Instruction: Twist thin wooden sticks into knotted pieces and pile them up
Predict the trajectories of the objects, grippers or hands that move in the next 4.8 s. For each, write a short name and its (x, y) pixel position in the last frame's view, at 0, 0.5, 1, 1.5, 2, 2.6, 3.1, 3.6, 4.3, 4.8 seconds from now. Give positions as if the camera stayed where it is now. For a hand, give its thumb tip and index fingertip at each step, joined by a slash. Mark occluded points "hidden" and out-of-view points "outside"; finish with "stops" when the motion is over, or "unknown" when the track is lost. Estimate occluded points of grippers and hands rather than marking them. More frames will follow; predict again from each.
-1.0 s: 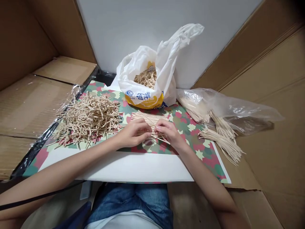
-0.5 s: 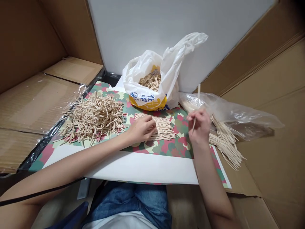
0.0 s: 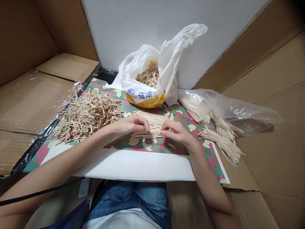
left hand: (149, 131)/(148, 135) (156, 129)/(157, 124) (155, 126)/(156, 125) (157, 127)/(159, 126) (150, 121)/(149, 121) (153, 126)/(151, 128) (155, 129)/(156, 131) (157, 129)/(156, 131) (153, 135)/(150, 136) (154, 132)/(153, 134)
right hand: (162, 132)/(164, 136) (159, 128)/(159, 133) (156, 128)/(155, 132) (156, 128)/(155, 131) (159, 131)/(159, 134) (163, 126)/(165, 127) (158, 127)/(158, 130) (158, 127)/(159, 129) (154, 133)/(155, 136) (153, 131)/(155, 132)

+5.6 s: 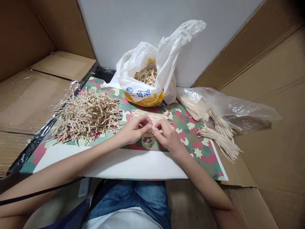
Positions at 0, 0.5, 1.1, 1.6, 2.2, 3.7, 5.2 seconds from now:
left hand: (155, 127)/(152, 129) (153, 129)/(151, 131) (152, 126)/(148, 131) (151, 125)/(149, 130) (148, 117)/(148, 122) (142, 112)/(146, 121) (151, 127)/(154, 125)
right hand: (155, 128)/(156, 131) (153, 125)/(156, 128) (153, 129)/(153, 130) (153, 129)/(153, 133) (160, 120)/(156, 121) (163, 127)/(164, 130) (151, 133)/(150, 141)

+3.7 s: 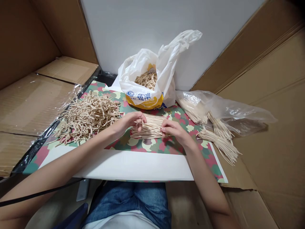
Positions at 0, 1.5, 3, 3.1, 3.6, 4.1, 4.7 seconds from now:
left hand: (142, 114)/(147, 123) (151, 129)/(154, 127) (154, 129)/(155, 127) (154, 129)/(154, 128) (148, 120)/(146, 121) (152, 130)/(152, 132) (153, 132)/(154, 135)
right hand: (163, 129)/(164, 132) (152, 134)/(150, 143) (152, 132)/(153, 134) (153, 131)/(153, 133) (152, 133)/(152, 136) (160, 127)/(161, 128) (155, 129)/(155, 132)

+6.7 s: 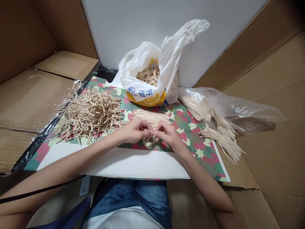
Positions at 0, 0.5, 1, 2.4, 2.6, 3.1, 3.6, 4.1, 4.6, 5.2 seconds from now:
left hand: (154, 134)/(154, 137) (153, 134)/(153, 136) (155, 129)/(152, 128) (152, 130)/(151, 133) (152, 131)/(151, 134) (153, 132)/(152, 135) (156, 128)/(152, 134) (151, 125)/(145, 126) (152, 122)/(152, 125) (154, 125)/(152, 126)
right hand: (154, 132)/(157, 134) (153, 132)/(155, 132) (155, 129)/(158, 130) (163, 127)/(164, 121) (160, 133)/(159, 132) (154, 134)/(156, 133) (159, 133)/(158, 138) (160, 135)/(158, 140) (155, 130)/(155, 134) (159, 131)/(160, 141)

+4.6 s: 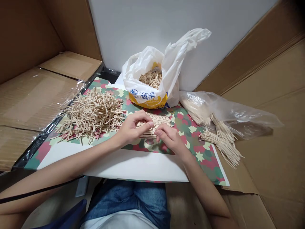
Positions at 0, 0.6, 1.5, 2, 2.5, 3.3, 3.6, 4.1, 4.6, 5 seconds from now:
left hand: (154, 124)/(153, 127) (156, 127)/(154, 128) (157, 136)/(154, 130) (156, 132)/(154, 135) (157, 134)/(154, 135) (156, 128)/(154, 130) (157, 128)/(154, 130) (156, 129)/(157, 131) (158, 130)/(154, 134) (158, 128)/(154, 133)
right hand: (157, 132)/(157, 136) (160, 133)/(162, 143) (158, 134)/(160, 142) (155, 137)/(155, 143) (154, 136)/(155, 143) (161, 136)/(165, 146) (162, 137)/(166, 147) (160, 134)/(161, 142) (158, 137)/(161, 145) (161, 137)/(164, 146)

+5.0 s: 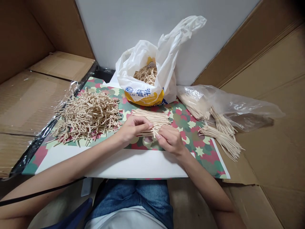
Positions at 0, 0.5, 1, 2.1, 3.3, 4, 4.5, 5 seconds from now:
left hand: (155, 126)/(151, 131) (149, 125)/(148, 127) (134, 122)/(133, 124) (143, 125)/(140, 125) (147, 126)/(150, 124) (148, 123)/(150, 124) (150, 124)/(153, 123) (143, 118)/(143, 119)
right hand: (158, 135)/(162, 143) (158, 131)/(160, 138) (164, 122)/(162, 123) (159, 116)/(158, 119) (153, 127)/(153, 131) (150, 127)/(148, 128) (149, 127)/(150, 129) (153, 128)/(153, 133)

